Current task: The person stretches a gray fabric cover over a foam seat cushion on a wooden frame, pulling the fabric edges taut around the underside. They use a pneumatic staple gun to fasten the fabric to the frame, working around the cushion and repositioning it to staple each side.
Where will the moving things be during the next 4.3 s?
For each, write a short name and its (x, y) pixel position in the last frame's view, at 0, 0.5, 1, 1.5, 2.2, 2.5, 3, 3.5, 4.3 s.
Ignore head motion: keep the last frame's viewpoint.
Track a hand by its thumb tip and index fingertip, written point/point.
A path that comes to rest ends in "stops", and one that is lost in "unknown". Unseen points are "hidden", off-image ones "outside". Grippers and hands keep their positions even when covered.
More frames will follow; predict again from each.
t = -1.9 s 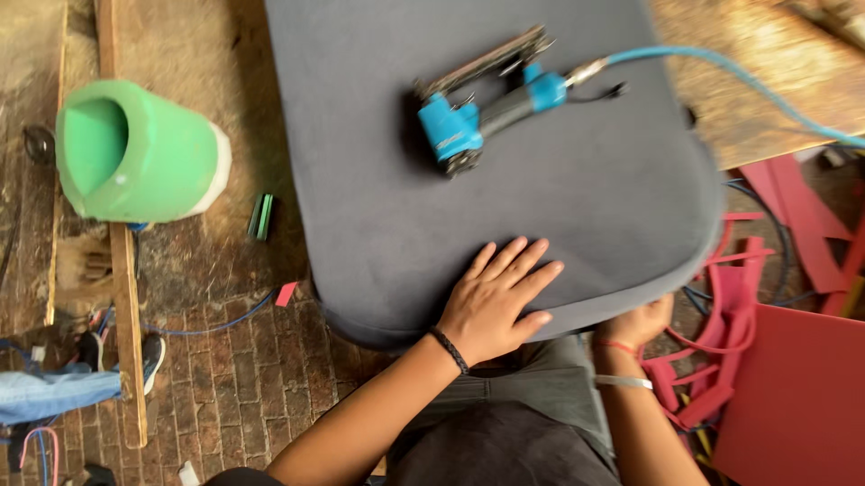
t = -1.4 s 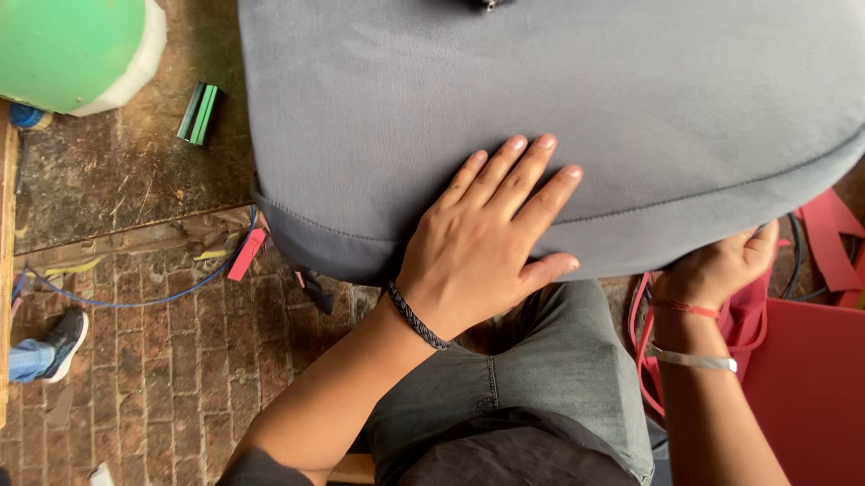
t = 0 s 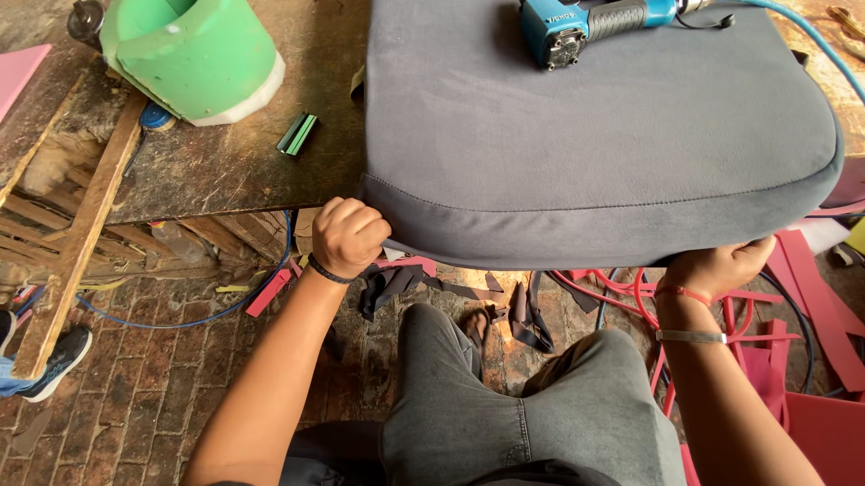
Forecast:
gray fabric-covered cushion on wooden frame: (588, 94) (581, 86) (579, 77) (591, 81) (604, 50) (599, 96) (607, 122) (599, 118) (602, 88)
left hand: (377, 225)/(380, 230) (436, 267)/(441, 266) (568, 243)/(582, 237) (556, 244)/(559, 256) (565, 234)/(572, 238) (579, 218)/(569, 208) (569, 193)/(563, 190) (572, 195)/(562, 191) (552, 254)/(552, 256)
right hand: (749, 217)/(737, 222) (753, 228)/(749, 211) (739, 214)/(720, 197) (728, 235)/(768, 234) (609, 238)/(612, 231) (613, 205)/(615, 203) (610, 298)/(614, 269) (503, 264)/(553, 222) (582, 269)/(578, 248)

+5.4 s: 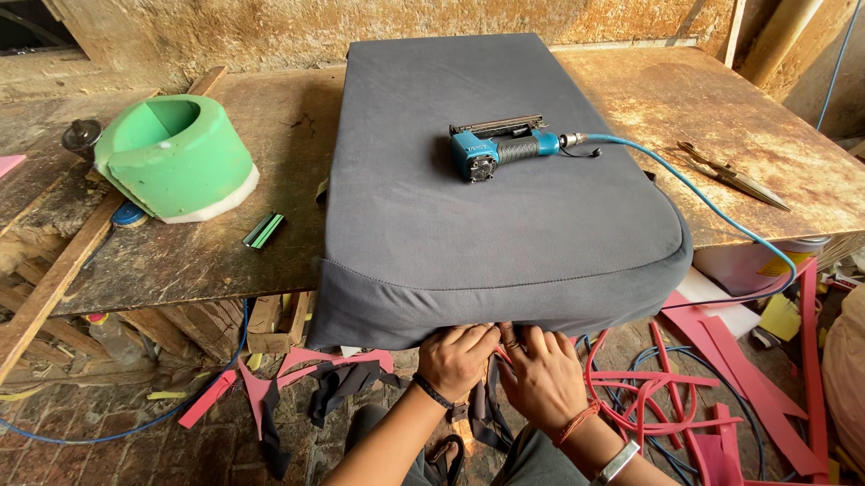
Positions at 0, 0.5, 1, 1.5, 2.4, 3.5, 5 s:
gray fabric-covered cushion on wooden frame: (480, 155) (474, 160) (496, 198) (504, 226) (499, 198) (578, 213) (573, 198)
blue pneumatic staple gun: (504, 147) (501, 145) (574, 260) (532, 369) (535, 372) (662, 206) (662, 206)
left hand: (487, 340)/(495, 331) (484, 336)/(494, 326) (484, 333)/(497, 326) (482, 339)/(487, 332) (462, 330)/(471, 334) (494, 372)/(477, 347) (560, 353)/(572, 337)
right hand: (501, 362)/(503, 316) (512, 165)/(500, 120) (557, 296)/(568, 245) (510, 390)/(522, 393) (523, 396)/(532, 377) (687, 256)/(677, 238) (500, 380)/(529, 358)

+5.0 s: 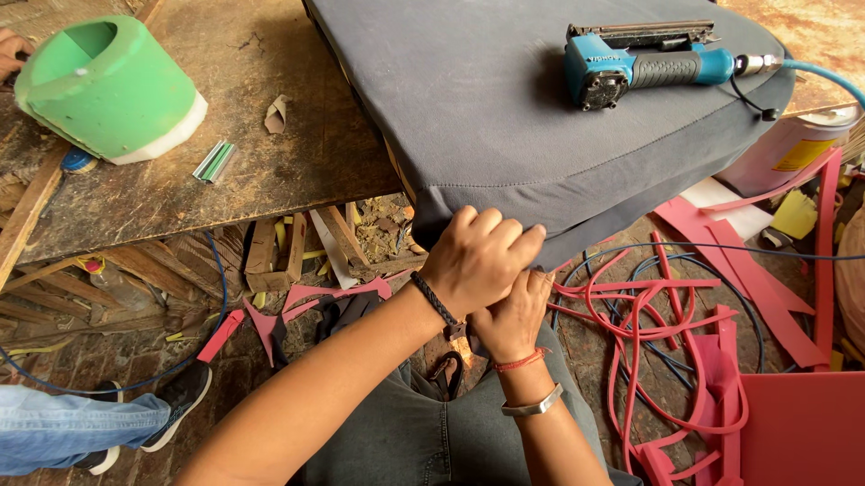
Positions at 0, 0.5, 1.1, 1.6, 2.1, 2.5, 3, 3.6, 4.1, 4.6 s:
gray fabric-covered cushion on wooden frame: (541, 74) (538, 95) (537, 97) (530, 69) (525, 68) (545, 106) (540, 122) (524, 117) (525, 123) (526, 113)
blue pneumatic staple gun: (646, 66) (646, 66) (646, 66) (646, 66) (630, 90) (602, 293) (518, 294) (536, 272) (510, 278) (524, 271)
left hand: (525, 250)/(537, 231) (531, 279)/(524, 279) (527, 271)/(515, 273) (520, 267)/(534, 239) (514, 267)/(519, 243) (483, 268)/(495, 248) (472, 267)/(474, 256) (444, 265)/(458, 251) (456, 280)/(478, 239) (444, 281)/(460, 271)
right hand: (477, 291)/(507, 267) (491, 284)/(498, 263) (549, 255)/(548, 234) (549, 270)/(539, 259) (620, 115)/(622, 53) (569, 312)/(574, 292) (502, 312)/(514, 295) (511, 298)/(525, 301) (490, 304)/(507, 298) (497, 290)/(515, 297)

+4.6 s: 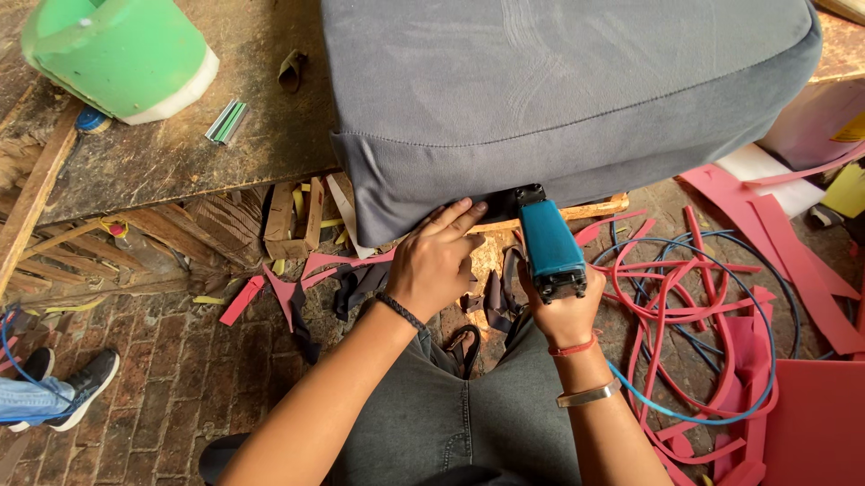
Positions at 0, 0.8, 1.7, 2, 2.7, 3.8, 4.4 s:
gray fabric-covered cushion on wooden frame: (561, 68) (550, 45) outside outside outside (622, 5) outside
blue pneumatic staple gun: (549, 246) (608, 269) (691, 11) (691, 11) (691, 11) (691, 11) (648, 193)
left hand: (463, 254)/(480, 244) (515, 254)/(535, 242) (412, 138)/(399, 112) (571, 204)/(537, 148) (525, 211)/(541, 207) (579, 165)/(567, 199) (598, 176)/(586, 204)
right hand: (519, 265)/(537, 273) (565, 286)/(581, 273) (545, 138)/(552, 103) (743, 103)/(735, 85) (588, 186)/(592, 180) (708, 128)/(708, 79) (664, 247)/(668, 164)

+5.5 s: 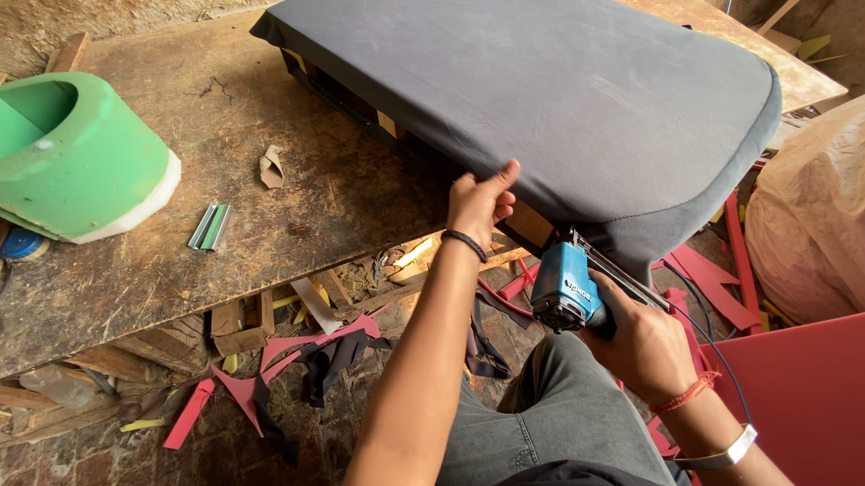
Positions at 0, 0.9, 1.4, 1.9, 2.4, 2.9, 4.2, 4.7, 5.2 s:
gray fabric-covered cushion on wooden frame: (547, 94) (540, 96) (546, 109) (550, 105) (548, 104) (596, 118) (553, 78) (561, 104) (571, 127)
blue pneumatic staple gun: (592, 286) (532, 257) (498, 240) (538, 294) (678, 136) (597, 111) (597, 111) (650, 215) (582, 302)
left hand: (512, 165)/(498, 179) (483, 158)/(484, 167) (486, 155)/(480, 173) (468, 176)/(470, 184) (588, 285)/(611, 272) (578, 263)/(586, 258) (551, 267)/(555, 259) (549, 269)/(555, 261) (539, 261)/(539, 262)
right hand: (580, 332)/(591, 270) (530, 299)/(542, 240) (510, 279)/(517, 230) (540, 338)/(547, 274) (651, 186)/(670, 110) (638, 240)/(637, 220) (650, 162)/(648, 133) (644, 259)/(669, 201) (574, 325)/(584, 296)

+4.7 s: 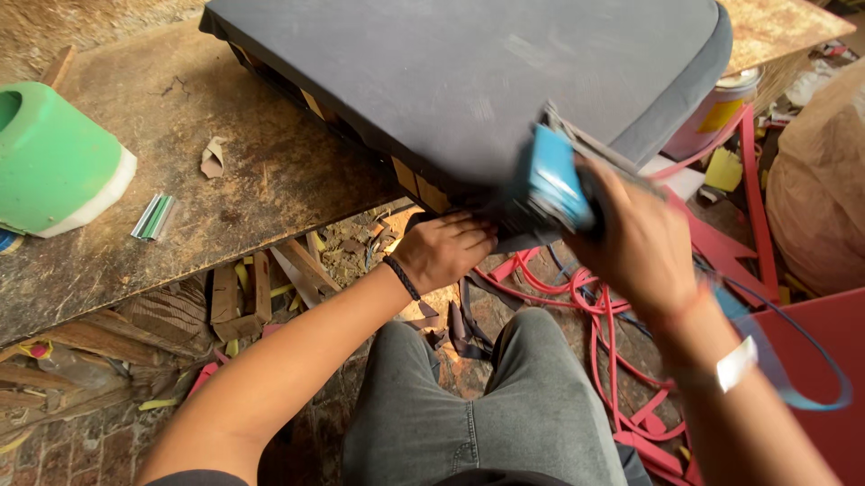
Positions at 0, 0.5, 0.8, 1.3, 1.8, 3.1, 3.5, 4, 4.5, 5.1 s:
gray fabric-covered cushion on wooden frame: (480, 68) (503, 93) (496, 93) (501, 91) (498, 95) (502, 118) (496, 109) (497, 100) (501, 80) (489, 70)
blue pneumatic staple gun: (568, 182) (524, 282) (512, 287) (562, 288) (591, 288) (542, 267) (513, 274) (593, 254) (628, 250) (511, 103)
left hand: (482, 248)/(491, 238) (479, 239)/(481, 241) (470, 241)/(472, 245) (462, 239)/(469, 242) (520, 246)/(540, 220) (483, 255)/(486, 261) (467, 251)/(464, 261) (474, 256)/(473, 268) (467, 256)/(477, 248) (481, 219)/(457, 202)
right hand: (569, 231)/(585, 165) (517, 307)/(527, 275) (511, 318)/(523, 273) (537, 306)/(551, 306) (560, 310)/(569, 293) (527, 293)/(540, 293) (514, 298)/(523, 279) (574, 288)/(569, 257) (587, 272)/(597, 254) (474, 158)/(484, 77)

